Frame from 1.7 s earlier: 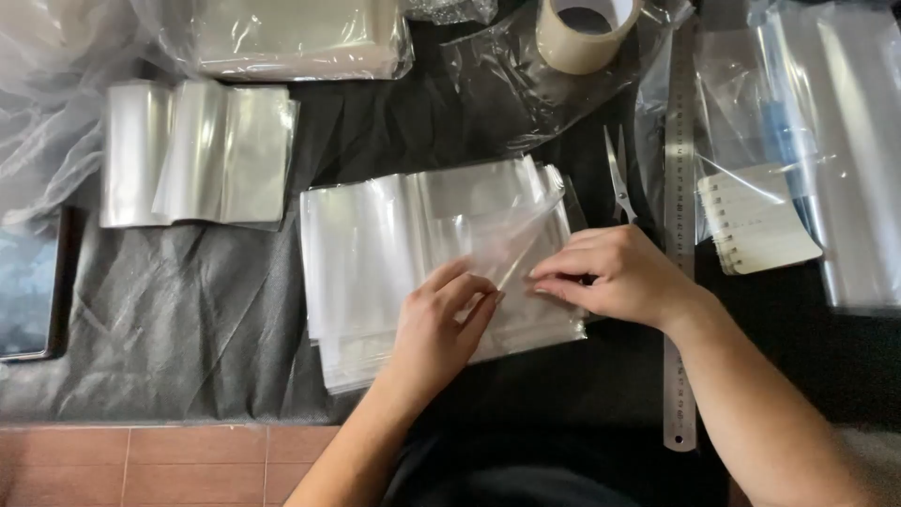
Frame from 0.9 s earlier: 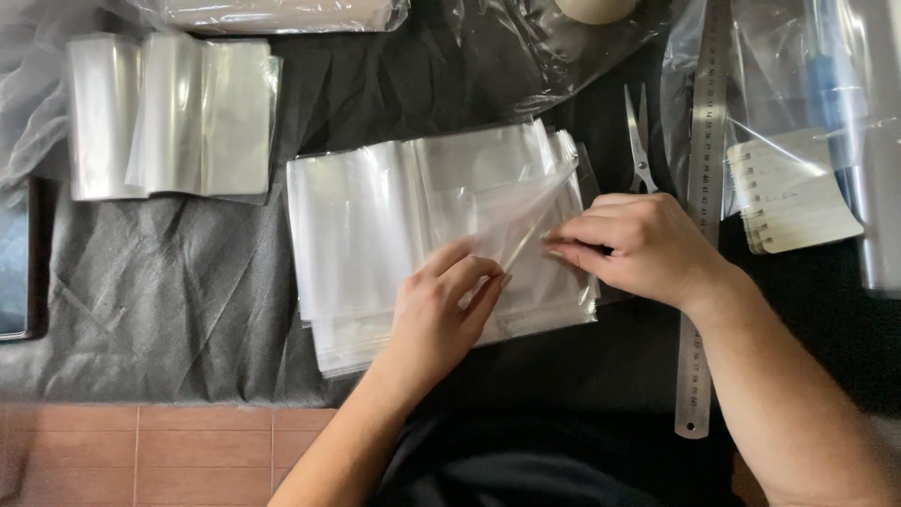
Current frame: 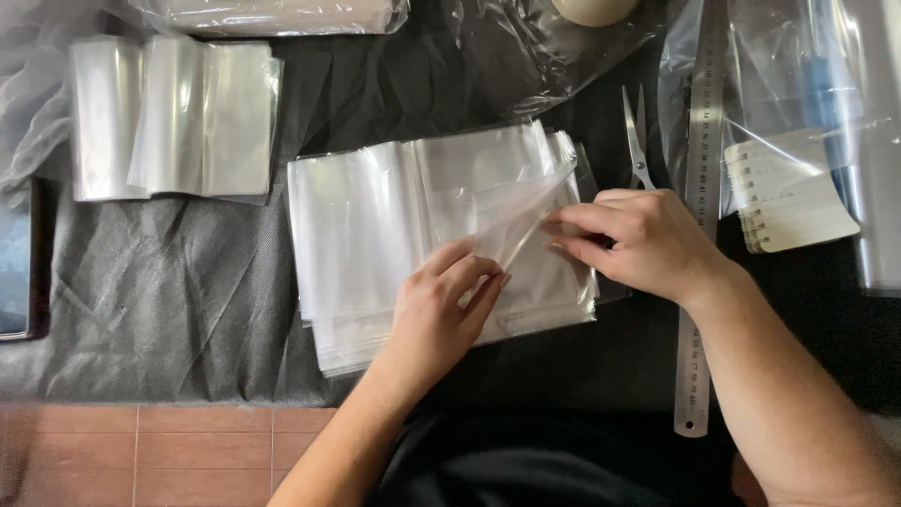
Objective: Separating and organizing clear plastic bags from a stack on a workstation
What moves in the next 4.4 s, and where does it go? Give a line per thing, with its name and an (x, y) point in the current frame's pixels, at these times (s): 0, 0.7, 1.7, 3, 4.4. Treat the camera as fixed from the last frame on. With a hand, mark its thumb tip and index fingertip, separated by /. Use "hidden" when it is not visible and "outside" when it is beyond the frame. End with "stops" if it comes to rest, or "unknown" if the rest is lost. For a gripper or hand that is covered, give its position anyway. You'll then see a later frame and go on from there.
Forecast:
left hand: (498, 274)/(496, 274) (479, 271)/(512, 231) (493, 281)/(509, 257) (473, 270)/(482, 265) (474, 287)/(512, 284)
right hand: (557, 237)/(551, 220) (553, 238)/(547, 210) (596, 293)/(557, 295) (589, 265)/(569, 272) (579, 278)/(565, 267)

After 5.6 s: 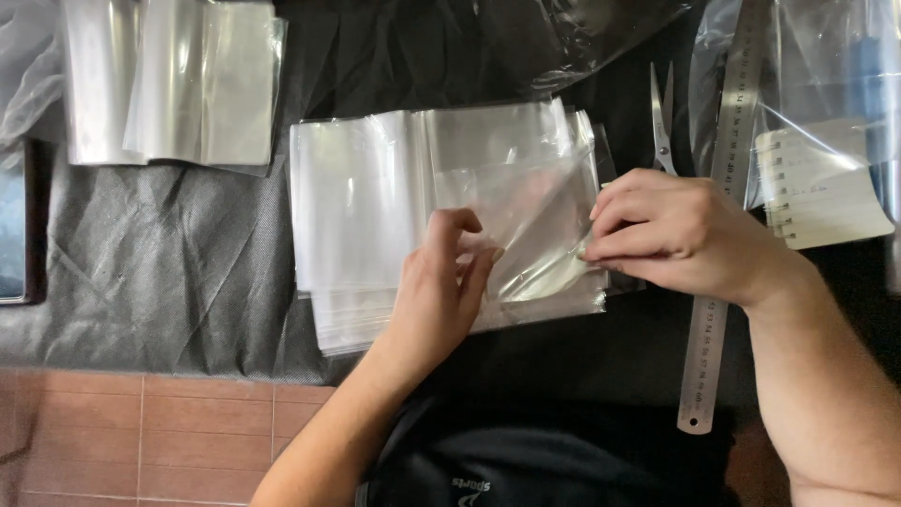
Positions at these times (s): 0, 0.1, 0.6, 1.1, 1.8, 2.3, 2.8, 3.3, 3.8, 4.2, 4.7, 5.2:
left hand: (494, 250)/(474, 234) (491, 252)/(512, 211) (513, 285)/(521, 260) (493, 255)/(489, 256) (512, 268)/(518, 264) (483, 253)/(495, 256) (521, 273)/(521, 270) (478, 256)/(483, 254) (535, 294)/(519, 265) (520, 281)/(523, 273) (514, 271)/(507, 272) (530, 289)/(522, 266)
right hand: (594, 273)/(584, 260) (589, 264)/(582, 255) (571, 252)/(580, 232) (591, 275)/(575, 252) (577, 260)/(599, 256) (591, 259)/(587, 242) (579, 252)/(608, 247) (588, 267)/(569, 254) (577, 253)/(589, 241) (568, 249)/(585, 241) (579, 276)/(602, 226) (589, 250)/(585, 241)

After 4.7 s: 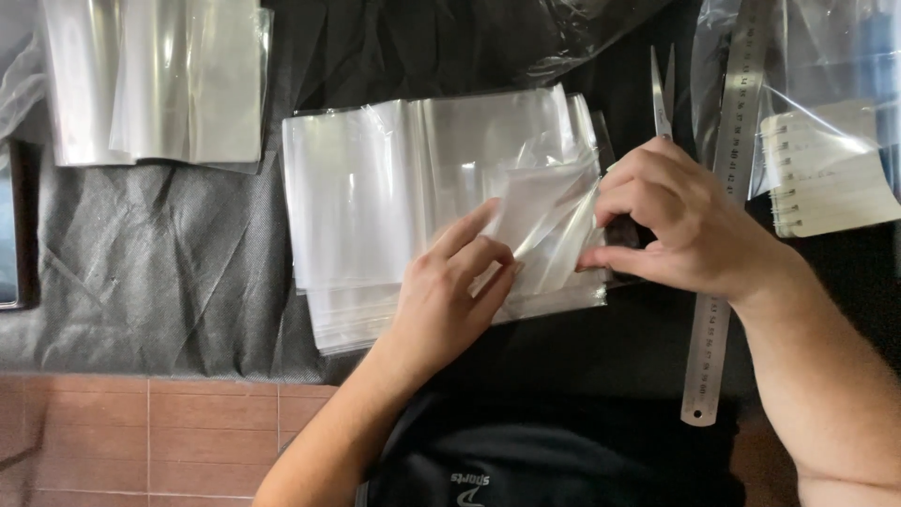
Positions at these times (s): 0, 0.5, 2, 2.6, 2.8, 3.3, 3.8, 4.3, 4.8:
left hand: (512, 266)/(505, 267) (528, 284)/(521, 260) (543, 296)/(519, 262) (477, 251)/(494, 258) (478, 270)/(506, 279) (529, 280)/(525, 252) (508, 262)/(502, 260) (512, 262)/(498, 267) (494, 251)/(478, 236)
right hand: (579, 269)/(602, 218) (589, 243)/(585, 234) (595, 238)/(615, 243) (599, 263)/(580, 255) (610, 257)/(589, 249) (582, 243)/(598, 227) (591, 256)/(576, 229) (592, 266)/(589, 237) (594, 259)/(577, 236)

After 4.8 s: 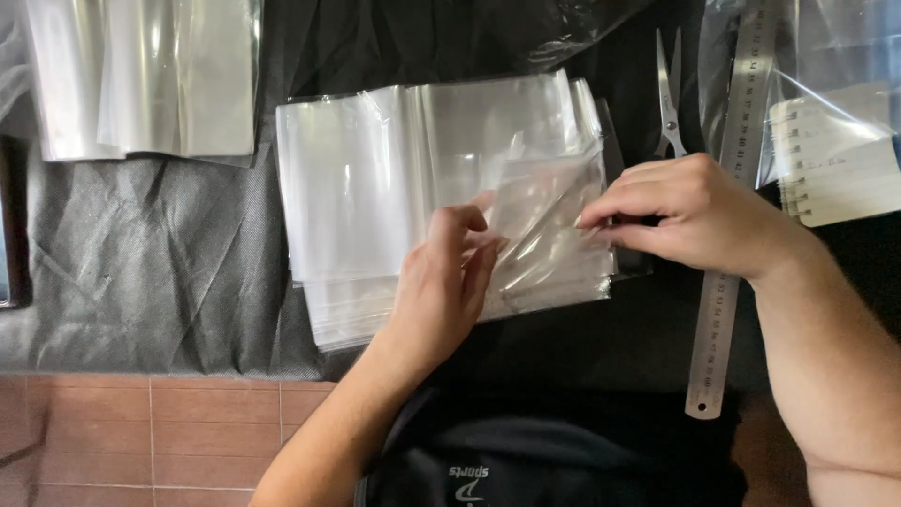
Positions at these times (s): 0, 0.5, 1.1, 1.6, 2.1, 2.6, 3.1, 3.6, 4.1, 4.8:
left hand: (494, 244)/(478, 230) (520, 266)/(522, 250) (514, 258)/(519, 247) (511, 255)/(494, 258) (499, 271)/(523, 246) (516, 261)/(510, 262) (516, 258)/(500, 256) (511, 281)/(528, 254) (508, 254)/(498, 256) (492, 264)/(521, 244)
right hand: (597, 251)/(579, 228) (597, 249)/(565, 204) (597, 275)/(563, 200) (599, 296)/(565, 250) (603, 237)/(596, 225) (581, 245)/(577, 228) (592, 279)/(578, 234) (582, 227)/(578, 225) (625, 285)/(579, 236) (591, 239)/(609, 217)

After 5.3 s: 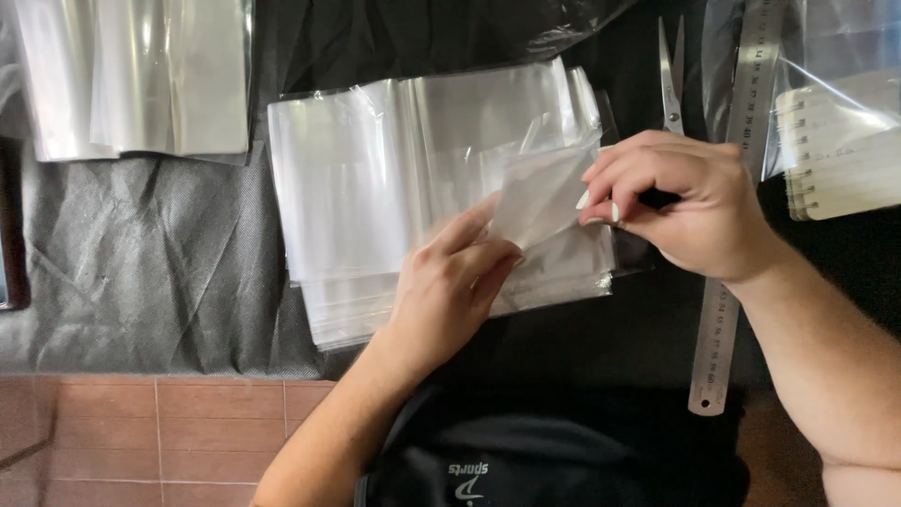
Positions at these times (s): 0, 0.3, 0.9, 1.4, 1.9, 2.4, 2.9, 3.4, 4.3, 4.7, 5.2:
left hand: (516, 257)/(510, 257) (516, 253)/(499, 259) (475, 247)/(519, 208) (510, 257)/(515, 256) (516, 260)/(513, 260) (535, 282)/(535, 259) (515, 252)/(503, 257) (493, 249)/(518, 241) (479, 250)/(511, 241) (496, 254)/(515, 238) (520, 258)/(519, 252)
right hand: (579, 223)/(615, 219) (592, 224)/(606, 218) (602, 223)/(603, 214) (597, 241)/(589, 226) (599, 244)/(594, 230) (589, 229)/(594, 216) (616, 272)/(575, 253) (599, 231)/(579, 236) (611, 245)/(584, 238) (593, 218)/(606, 218) (583, 229)/(586, 207)

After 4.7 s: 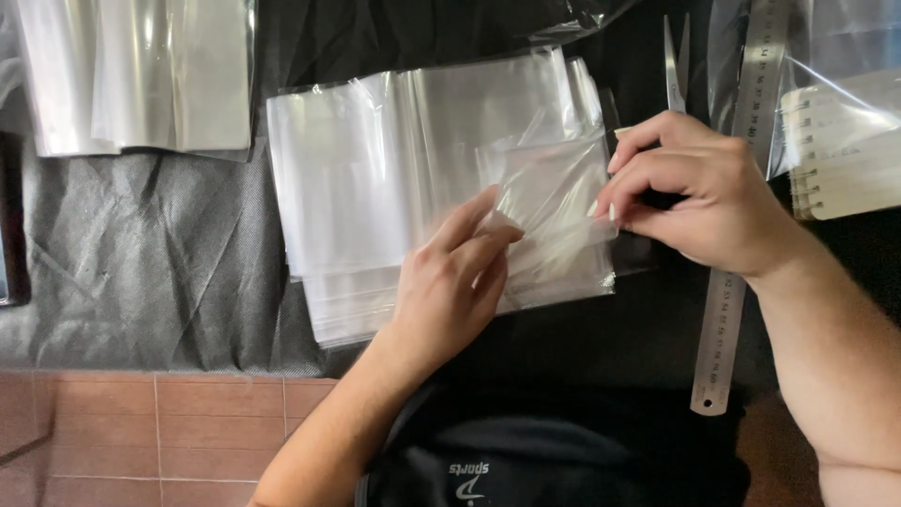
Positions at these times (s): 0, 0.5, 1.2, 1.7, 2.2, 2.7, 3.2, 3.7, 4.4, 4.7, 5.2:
left hand: (498, 252)/(517, 236) (523, 257)/(522, 251) (520, 255)/(499, 256) (483, 258)/(521, 253) (512, 249)/(519, 245) (496, 239)/(492, 204) (541, 276)/(530, 248) (513, 250)/(508, 251) (490, 240)/(504, 245) (521, 261)/(522, 255) (488, 240)/(495, 220)
right hand: (596, 216)/(609, 216) (585, 228)/(589, 205) (585, 228)/(589, 205) (595, 222)/(588, 212) (590, 246)/(597, 221) (597, 238)/(598, 220) (587, 225)/(592, 207) (627, 252)/(586, 231) (610, 213)/(593, 203) (590, 214)/(595, 199) (609, 248)/(567, 237)

